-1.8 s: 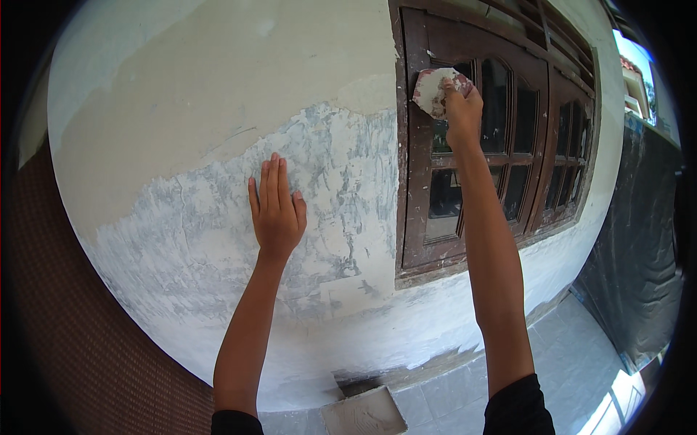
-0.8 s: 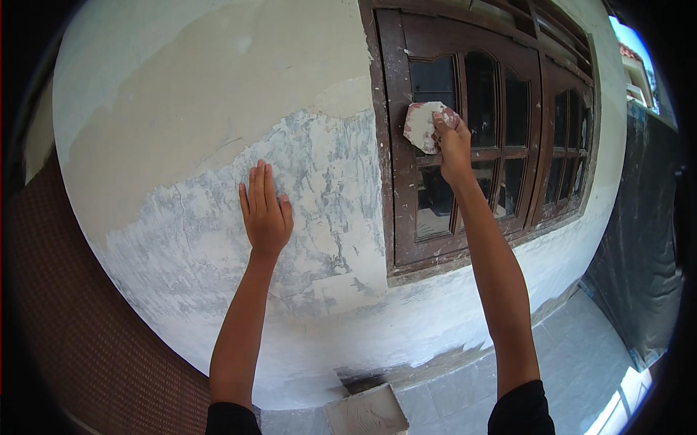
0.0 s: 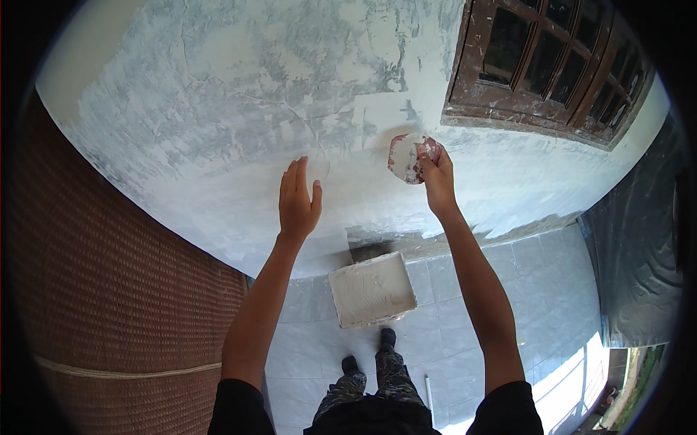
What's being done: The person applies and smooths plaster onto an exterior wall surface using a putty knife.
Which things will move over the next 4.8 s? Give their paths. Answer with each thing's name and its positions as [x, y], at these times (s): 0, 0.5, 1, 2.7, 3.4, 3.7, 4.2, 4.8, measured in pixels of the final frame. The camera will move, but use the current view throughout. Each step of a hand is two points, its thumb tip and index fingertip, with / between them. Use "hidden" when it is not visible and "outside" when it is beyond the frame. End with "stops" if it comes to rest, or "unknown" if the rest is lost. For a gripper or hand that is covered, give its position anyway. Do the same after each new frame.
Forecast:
plaster-covered red putty knife: [413, 158] [389, 283] [400, 297] [393, 307] [393, 305] [406, 293] [406, 233] [448, 15]
left hand: [314, 183]/[304, 159] [331, 299]/[325, 286] [342, 324]/[332, 315] [345, 327]/[334, 318] [345, 328]/[333, 318] [342, 326]/[330, 317] [327, 260]/[315, 241] [319, 81]/[300, 43]
right hand: [420, 147]/[417, 144] [389, 275]/[394, 274] [400, 295]/[404, 292] [399, 305]/[395, 302] [390, 305]/[388, 304] [400, 292]/[400, 290] [411, 224]/[404, 224] [457, 15]/[446, 8]

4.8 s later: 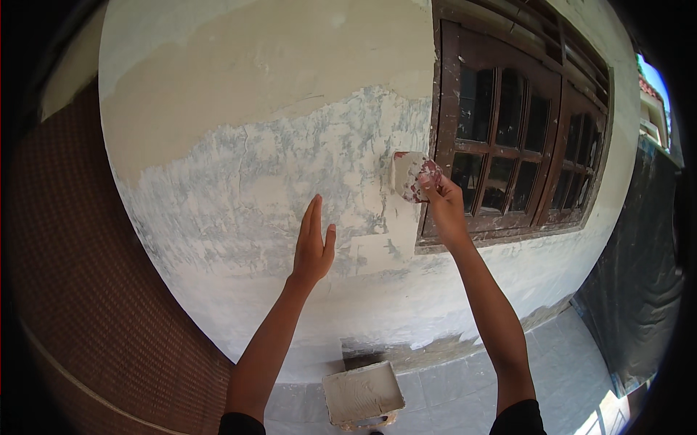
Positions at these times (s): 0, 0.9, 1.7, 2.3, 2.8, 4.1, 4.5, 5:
plaster-covered red putty knife: [415, 176] [370, 105] [363, 139] [369, 149] [402, 93] [399, 92] [438, 92] [457, 91]
left hand: [328, 227]/[317, 197] [321, 172]/[315, 144] [323, 175]/[315, 146] [324, 164]/[321, 136] unknown
right hand: [420, 176]/[414, 169] [379, 124]/[374, 101] [373, 154]/[368, 132] [381, 165]/[373, 146] [407, 84]/[413, 89] [405, 88]/[414, 89] [444, 84]/[447, 89] [463, 82]/[463, 84]

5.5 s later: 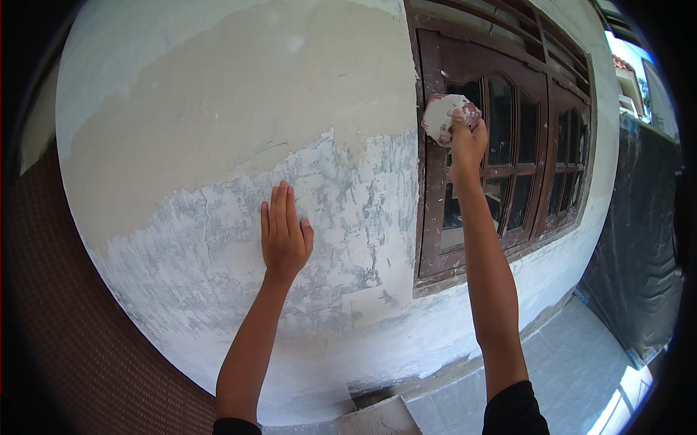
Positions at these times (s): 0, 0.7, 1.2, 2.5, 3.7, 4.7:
plaster-covered red putty knife: [450, 119] [365, 133] [374, 139] [441, 144] [377, 112] [382, 127]
right hand: [455, 110]/[453, 114] [370, 125]/[381, 126] [378, 134]/[389, 130] [438, 131]/[439, 133] [383, 102]/[390, 103] [395, 122]/[401, 119]

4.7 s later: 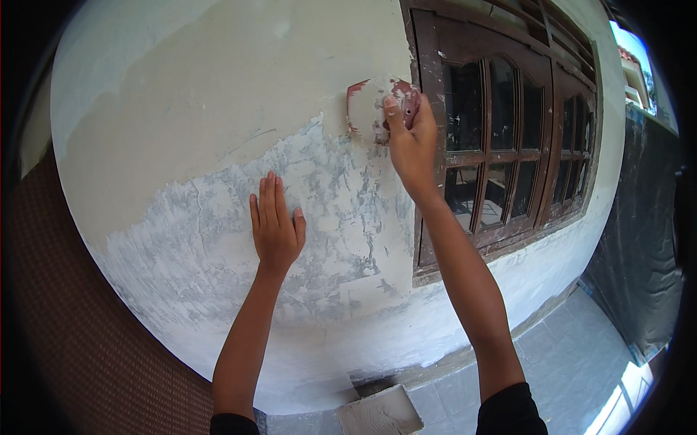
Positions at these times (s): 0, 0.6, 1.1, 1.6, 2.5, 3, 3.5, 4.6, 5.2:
plaster-covered red putty knife: [379, 109] [362, 112] [383, 111] [397, 124] [440, 129] [422, 129] [436, 126] [357, 113] [319, 111]
right hand: [393, 103]/[399, 101] [378, 102]/[386, 102] [391, 103]/[400, 101] [406, 114]/[408, 109] [449, 119]/[445, 115] [429, 120]/[433, 121] [443, 116]/[442, 117] [363, 109]/[376, 106] [332, 110]/[346, 103]

